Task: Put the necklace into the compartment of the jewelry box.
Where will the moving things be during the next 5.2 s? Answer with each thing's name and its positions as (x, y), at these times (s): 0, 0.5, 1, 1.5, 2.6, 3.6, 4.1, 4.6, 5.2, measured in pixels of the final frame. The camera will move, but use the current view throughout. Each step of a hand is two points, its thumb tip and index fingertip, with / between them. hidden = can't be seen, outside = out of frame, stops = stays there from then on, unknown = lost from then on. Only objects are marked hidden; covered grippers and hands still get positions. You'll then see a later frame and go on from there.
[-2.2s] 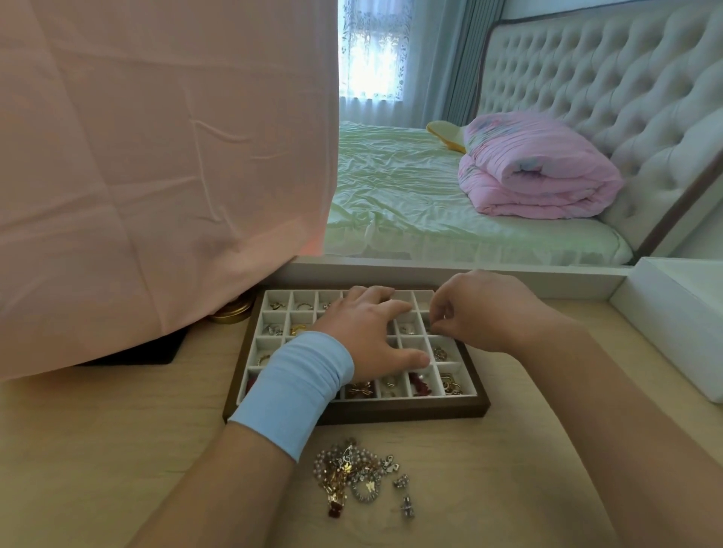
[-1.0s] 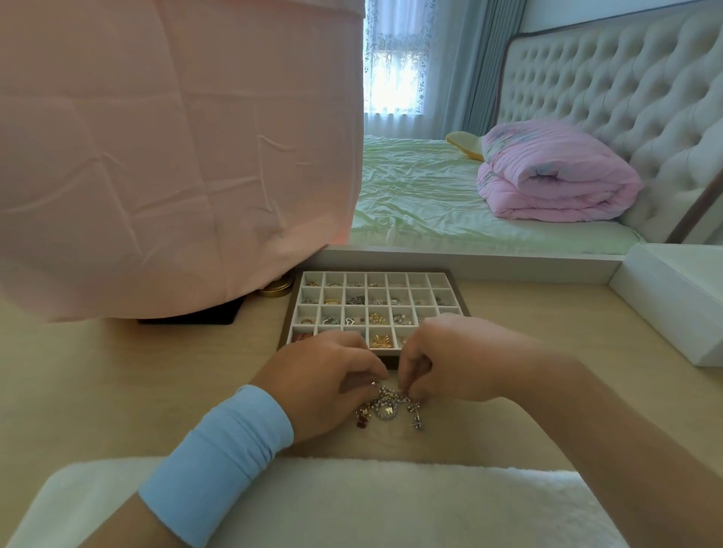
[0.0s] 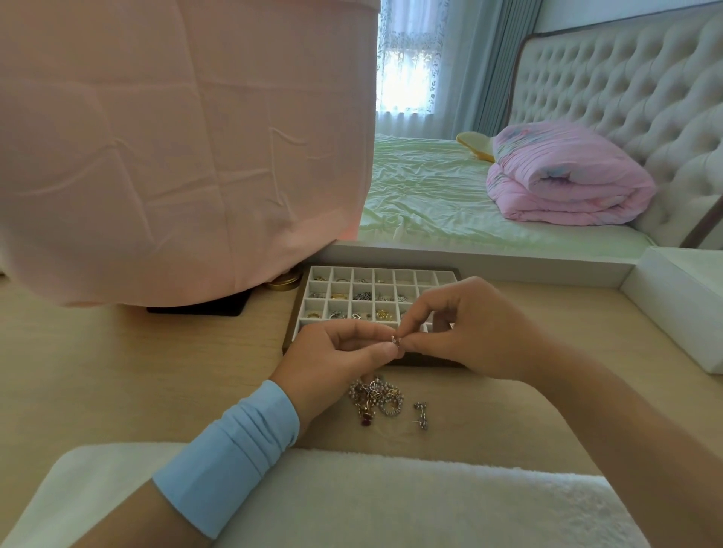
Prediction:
small silver earring: (395, 340) (394, 262) (397, 232) (375, 227) hidden hidden hidden hidden hidden
small beaded ring: (391, 406) (391, 406) (391, 406) (391, 406) (391, 406) (385, 409) (383, 352) (402, 314) (400, 302)
left hand: (392, 348)/(398, 335) (396, 269)/(398, 260) (397, 230)/(397, 230) (352, 236)/(369, 227) (349, 265)/(365, 258) (378, 393)/(389, 381) (378, 354)/(377, 345) (392, 318)/(403, 307) (378, 264)/(386, 259)
right hand: (397, 342)/(398, 338) (398, 268)/(395, 264) (399, 232)/(396, 235) (379, 223)/(380, 229) (370, 268)/(372, 273) (385, 417)/(380, 412) (384, 343)/(386, 351) (405, 310)/(400, 310) (402, 268)/(396, 275)

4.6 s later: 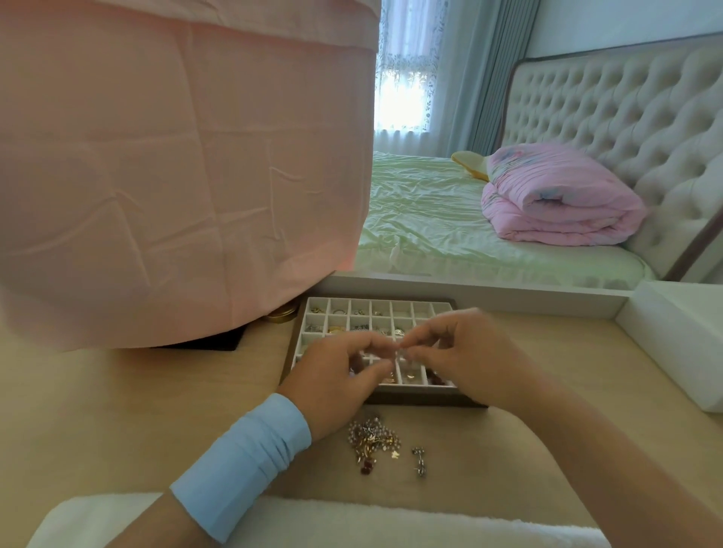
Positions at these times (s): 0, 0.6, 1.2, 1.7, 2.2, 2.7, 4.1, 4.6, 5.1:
small beaded ring: (400, 355) (397, 340) (395, 328) stops
silver stud earring: (418, 453) (418, 453) (418, 453) (418, 453) (418, 453) (422, 453) (413, 308) (406, 301) hidden
left hand: (390, 360)/(402, 348) (376, 297)/(384, 290) (381, 312)/(382, 292) (387, 331)/(380, 308) (399, 391)/(402, 383) (403, 437)/(401, 427) (412, 309)/(410, 297) (404, 298)/(403, 293) (374, 314)/(387, 306)
right hand: (403, 351)/(398, 350) (399, 299)/(393, 307) (407, 295)/(399, 305) (404, 314)/(396, 316) (428, 424)/(412, 421) (422, 449)/(413, 447) (414, 312)/(413, 304) (405, 301)/(409, 304) (412, 319)/(410, 323)

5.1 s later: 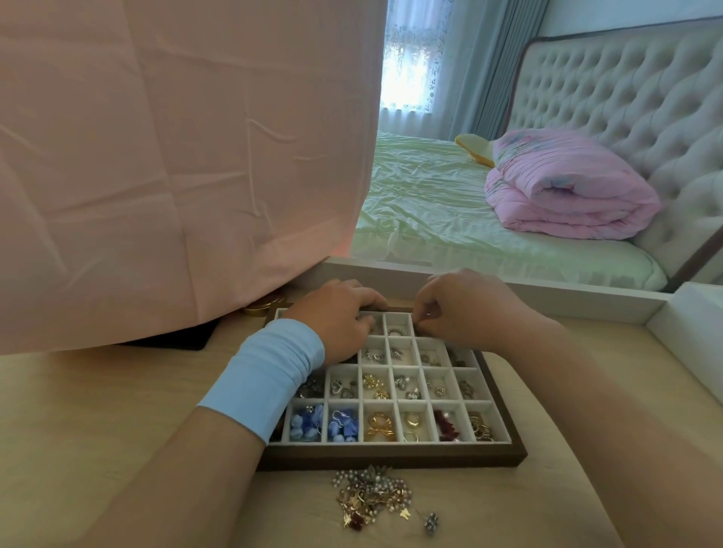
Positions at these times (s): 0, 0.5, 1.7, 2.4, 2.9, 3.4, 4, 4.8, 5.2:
silver stud earring: (432, 522) (432, 522) (398, 403) (390, 292) (409, 290) (419, 330) (420, 333) hidden hidden
left hand: (374, 312)/(389, 303) (401, 329)/(414, 328) (389, 407)/(392, 403) (386, 294)/(386, 290) (404, 282)/(409, 284) (386, 308)/(401, 304) (397, 314)/(407, 313) outside/(366, 530) (341, 543)/(342, 527)
right hand: (418, 319)/(415, 323) (426, 363)/(424, 366) (391, 414)/(404, 412) (387, 301)/(389, 287) (411, 288)/(412, 287) (421, 326)/(428, 328) (421, 318)/(421, 322) (383, 473)/(351, 486) (385, 473)/(380, 477)

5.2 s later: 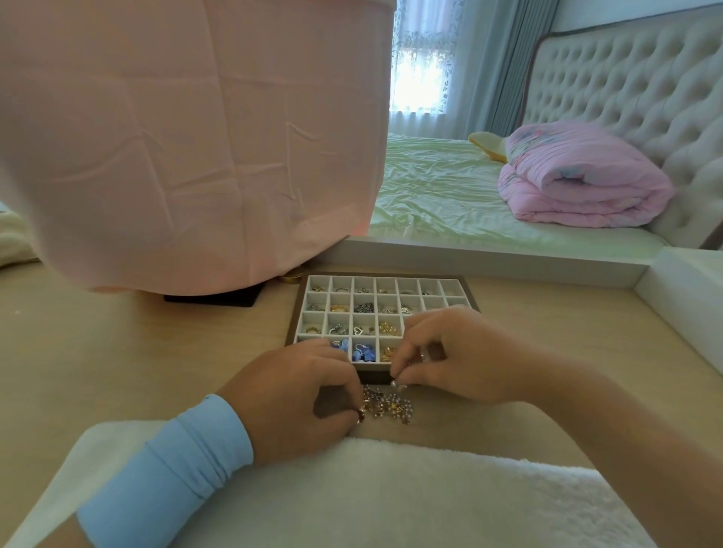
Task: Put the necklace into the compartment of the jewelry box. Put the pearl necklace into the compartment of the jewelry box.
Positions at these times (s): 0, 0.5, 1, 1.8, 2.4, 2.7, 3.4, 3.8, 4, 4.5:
small gold earring: (396, 385) (376, 356) (380, 275) (386, 278) (382, 290) stops
left hand: (363, 413)/(364, 409) (373, 367)/(373, 361) (378, 273)/(381, 278) (373, 276)/(376, 271) (375, 281)/(381, 271) (374, 278)/(380, 276) (368, 349)/(361, 351) (380, 406)/(390, 379) (380, 400)/(392, 386) (353, 380)/(355, 378)
right hand: (395, 375)/(391, 377) (383, 349)/(379, 350) (381, 279)/(376, 275) (383, 272)/(380, 269) (380, 287)/(383, 285) (379, 284)/(380, 285) (369, 359)/(365, 355) (391, 409)/(377, 393) (397, 409)/(390, 402) (392, 353)/(398, 372)

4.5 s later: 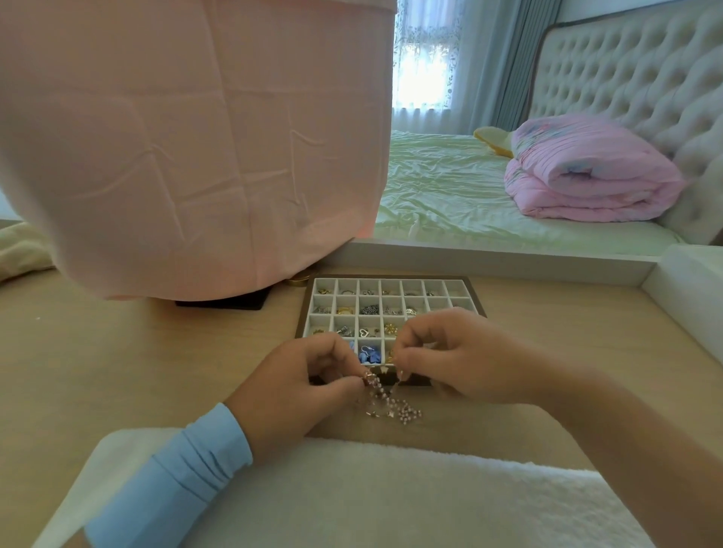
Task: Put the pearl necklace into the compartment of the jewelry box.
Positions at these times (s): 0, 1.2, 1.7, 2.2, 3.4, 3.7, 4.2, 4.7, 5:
pearl and gold chain necklace: (391, 399) (377, 401) (380, 408) (393, 402) (422, 319) (429, 293) (436, 240) (417, 217) (405, 226)
left hand: (359, 383)/(361, 380) (366, 342)/(377, 359) (352, 322)/(363, 359) (354, 356)/(378, 373) (432, 146)/(444, 174) (454, 109)/(466, 138) (383, 105)/(401, 121) (377, 226)/(379, 241) (396, 203)/(413, 195)
right hand: (397, 356)/(402, 375) (412, 361)/(429, 386) (412, 388)/(425, 401) (407, 339)/(409, 356) (419, 290)/(388, 282) (413, 314)/(405, 307) (450, 248)/(437, 266) (430, 192)/(406, 193) (407, 175)/(393, 173)

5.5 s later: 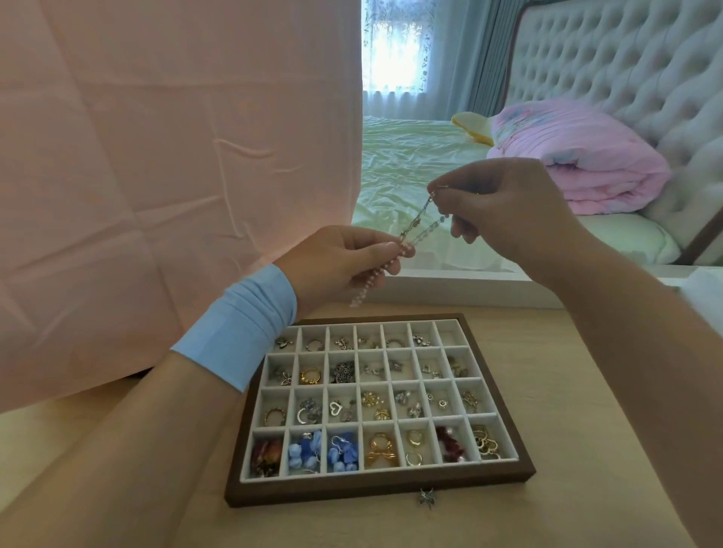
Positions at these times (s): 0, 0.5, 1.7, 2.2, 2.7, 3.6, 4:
pearl and gold chain necklace: (404, 240) (405, 277) (451, 315) (454, 334) (450, 336) (451, 345) (451, 345)
left hand: (396, 249)/(410, 258) (418, 263)/(416, 274) (444, 305)/(444, 301) (458, 321)/(460, 316) (447, 331)/(446, 323) (302, 474)/(298, 481) (318, 542)/(332, 511)
right hand: (442, 195)/(433, 192) (452, 261)/(435, 261) (439, 323)/(444, 326) (450, 323)/(446, 322) (444, 328)/(450, 333) (329, 483)/(320, 475) (433, 493)/(405, 499)

